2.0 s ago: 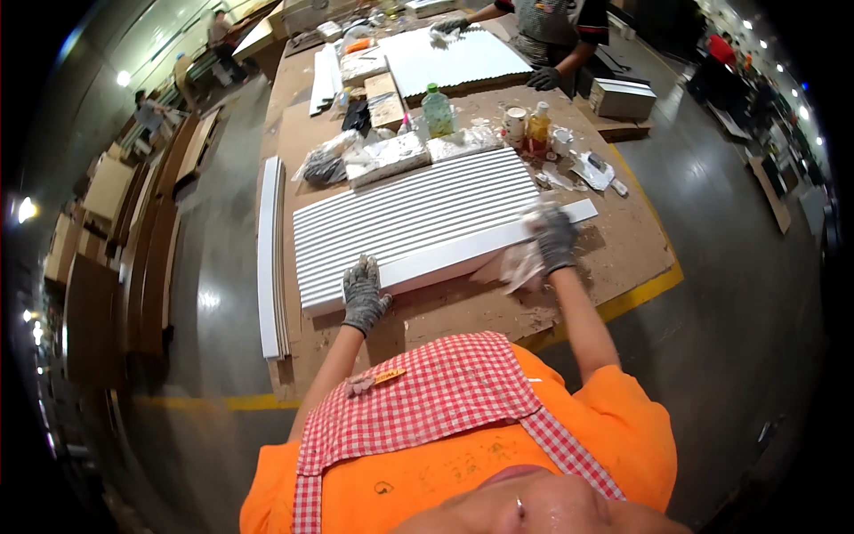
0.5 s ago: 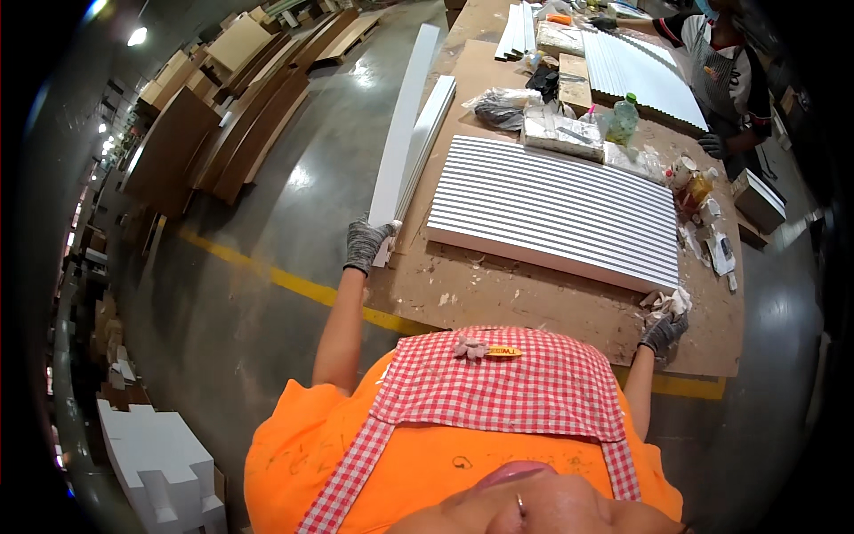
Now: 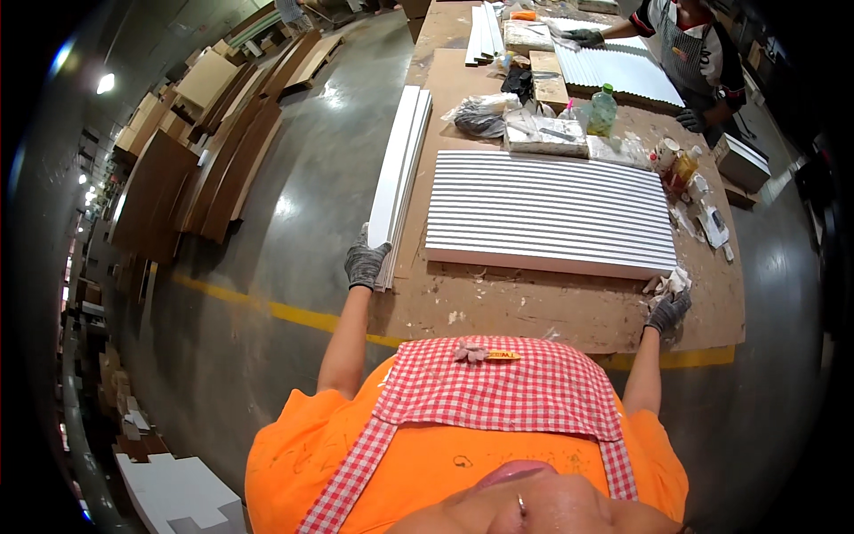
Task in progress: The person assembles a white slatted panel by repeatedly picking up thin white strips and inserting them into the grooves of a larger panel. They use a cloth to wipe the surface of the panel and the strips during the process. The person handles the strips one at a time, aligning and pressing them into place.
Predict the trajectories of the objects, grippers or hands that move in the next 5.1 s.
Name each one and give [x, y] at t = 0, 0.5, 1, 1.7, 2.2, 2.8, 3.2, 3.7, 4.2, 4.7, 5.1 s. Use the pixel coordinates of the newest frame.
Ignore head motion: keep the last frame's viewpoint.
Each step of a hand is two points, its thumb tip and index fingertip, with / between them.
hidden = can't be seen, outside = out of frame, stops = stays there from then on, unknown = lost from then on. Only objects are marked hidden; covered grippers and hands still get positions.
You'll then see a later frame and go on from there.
white wiping cloth: [670, 283] [671, 285] [669, 286] [668, 297] [670, 308] [670, 305] [674, 301] [675, 305] [675, 293] stops
thin white strip: [391, 174] [399, 172] [397, 172] [382, 184] [381, 182] [374, 186] [370, 191] [366, 198] [385, 184] stops
left hand: [389, 246]/[365, 224] [390, 248]/[369, 225] [391, 247]/[373, 233] [405, 153]/[370, 143] [413, 148]/[390, 137] [408, 140]/[382, 144] [403, 149]/[379, 153] [402, 150]/[378, 153] [384, 281]/[365, 273] [383, 283]/[358, 263] [383, 279]/[345, 250]
right hand: [675, 292]/[682, 288] [675, 292]/[684, 286] [674, 293]/[680, 289] [668, 305]/[680, 299] [671, 314]/[679, 309] [672, 310]/[680, 307] [672, 303]/[677, 298] [672, 307]/[678, 304] [673, 291]/[674, 283] [672, 294]/[673, 288] [671, 301]/[673, 299]

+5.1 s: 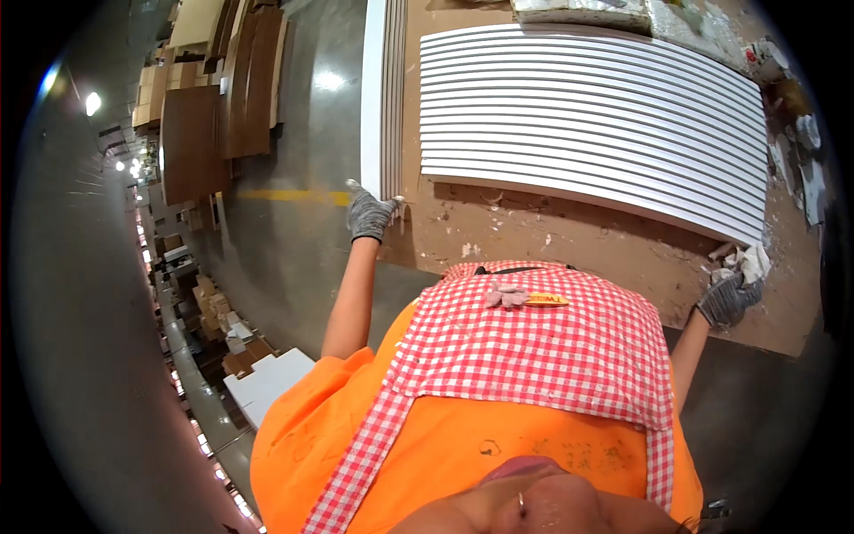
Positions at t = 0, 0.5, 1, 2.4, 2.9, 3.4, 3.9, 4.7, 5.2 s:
white wiping cloth: [749, 264] [746, 239] [761, 243] [568, 193] [570, 193] [566, 195] [697, 240] [767, 230] [751, 233]
thin white strip: [598, 198] [594, 180] [600, 178] [605, 164] [606, 167] [614, 165] [617, 165] [605, 159] [619, 166]
left hand: [395, 200]/[348, 178] [446, 170]/[424, 156] [448, 155]/[441, 149] [450, 156]/[446, 147] [449, 153]/[451, 146] [444, 152]/[442, 146] [439, 152]/[439, 147] [425, 152]/[421, 142] [439, 137]/[436, 141]
right hand: [744, 269]/[747, 267] [764, 240]/[763, 235] [782, 234]/[781, 219] [548, 164]/[563, 138] [549, 145]/[565, 138] [585, 164]/[583, 148] [714, 201]/[728, 199] [791, 200]/[782, 201] [776, 194]/[779, 199]

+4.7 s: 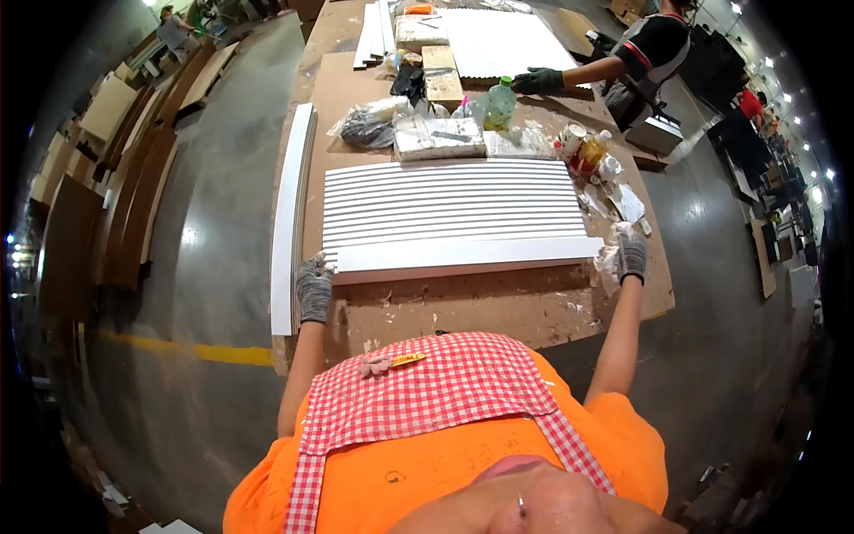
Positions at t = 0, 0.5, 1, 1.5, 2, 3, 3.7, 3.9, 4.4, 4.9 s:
white wiping cloth: [608, 259] [596, 268] [593, 271] [642, 270] [638, 245] [603, 238] [565, 240] [469, 246] [341, 263] [556, 269]
thin white strip: [474, 251] [488, 251] [488, 245] [493, 247] [482, 244] [491, 247] [482, 244] stops
left hand: [329, 265]/[325, 257] [344, 250]/[339, 255] [353, 277]/[344, 266] [364, 284]/[359, 269] [356, 285]/[353, 275] [359, 274]/[349, 261] [356, 279]/[351, 269] [359, 281]/[355, 270] [356, 296]/[352, 273] [341, 290]/[345, 275]
right hand: [620, 228]/[614, 234] [606, 231]/[611, 235] [616, 247]/[616, 250] [673, 260]/[667, 242] [672, 236]/[669, 237] [575, 240]/[602, 225] [562, 234]/[572, 224] [467, 250]/[470, 230] [353, 286]/[339, 256] [560, 245]/[563, 233]

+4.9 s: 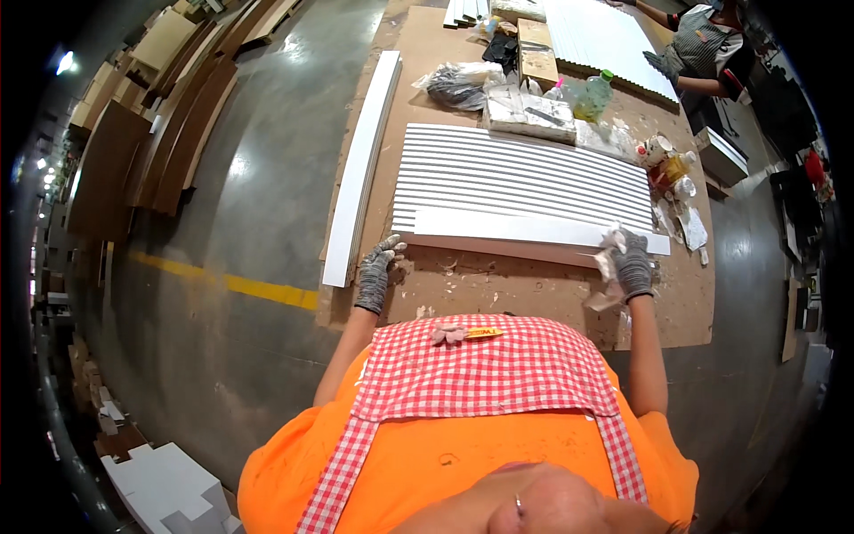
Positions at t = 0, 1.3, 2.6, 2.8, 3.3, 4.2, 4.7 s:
white wiping cloth: [608, 267] [394, 263] [641, 259] [667, 263] [644, 271] [627, 284] [625, 283]
thin white strip: [547, 230] [550, 228] [558, 230] [571, 234] [570, 234] [575, 233] [554, 233]
left hand: [392, 254]/[398, 239] [372, 270]/[375, 256] [440, 207]/[432, 181] [454, 206]/[447, 181] [446, 203]/[442, 173] [494, 247]/[500, 206] [500, 243]/[502, 223]
right hand: [617, 244]/[621, 233] [409, 291]/[397, 274] [660, 230]/[669, 233] [685, 235]/[682, 243] [663, 255]/[668, 257] [630, 281]/[647, 281] [633, 280]/[646, 279]

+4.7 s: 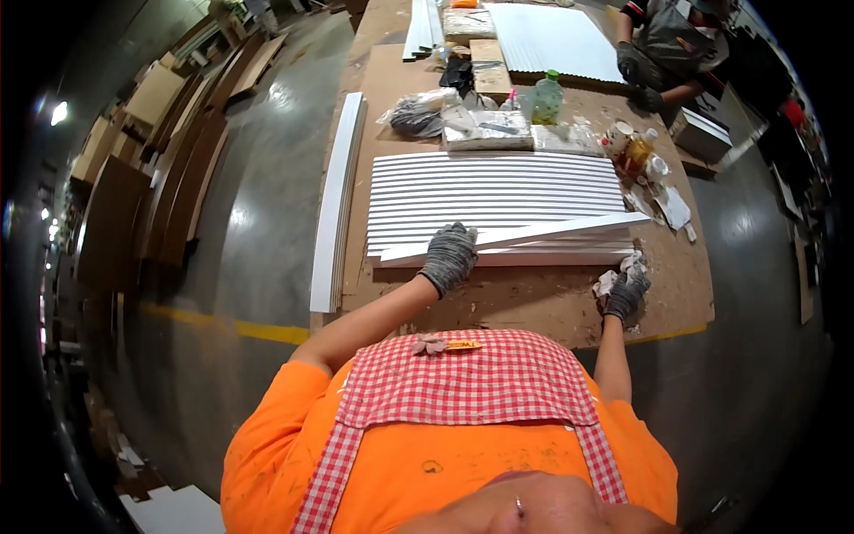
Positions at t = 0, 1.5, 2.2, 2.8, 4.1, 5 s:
thin white strip: [518, 234] [337, 189] [335, 190] [322, 205] [326, 193] [325, 200]
left hand: [473, 253]/[473, 234] [342, 221]/[323, 212] [341, 225]/[322, 215] [309, 218]/[307, 220] [301, 250]/[315, 256] [360, 264]/[354, 253]

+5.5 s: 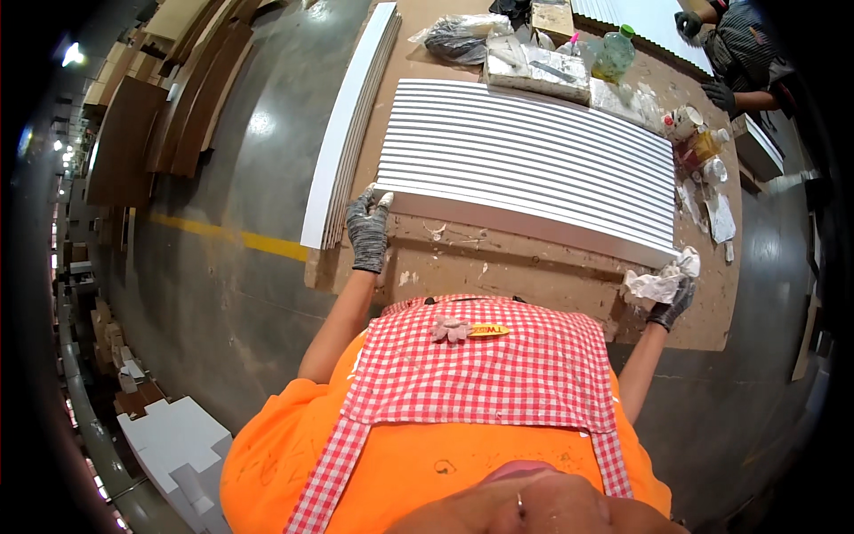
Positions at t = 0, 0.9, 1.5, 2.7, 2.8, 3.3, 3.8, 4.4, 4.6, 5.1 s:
white wiping cloth: [662, 279] [530, 208] [456, 192] [610, 260] [621, 262] [675, 260] [691, 243] [671, 280] [660, 258] [417, 181]
thin white strip: [536, 223] [561, 205] [571, 208] [558, 204] [560, 202] [566, 204] [568, 188] [572, 202] [560, 199] [566, 203]
left hand: [390, 195]/[379, 186] [435, 208]/[414, 169] [426, 190]/[413, 167] [414, 175]/[403, 158] [388, 166]/[401, 155] [423, 177]/[408, 167] [423, 161]/[410, 155] [426, 205]/[418, 188] [432, 202]/[403, 170] [416, 168]/[409, 152]
right hand: [684, 276]/[685, 269] [527, 202]/[524, 186] [459, 194]/[459, 180] [627, 229]/[642, 213] [641, 229]/[654, 220] [706, 227]/[706, 226] [719, 229]/[714, 222] [701, 254]/[700, 248] [677, 226]/[673, 218] [413, 180]/[418, 163]

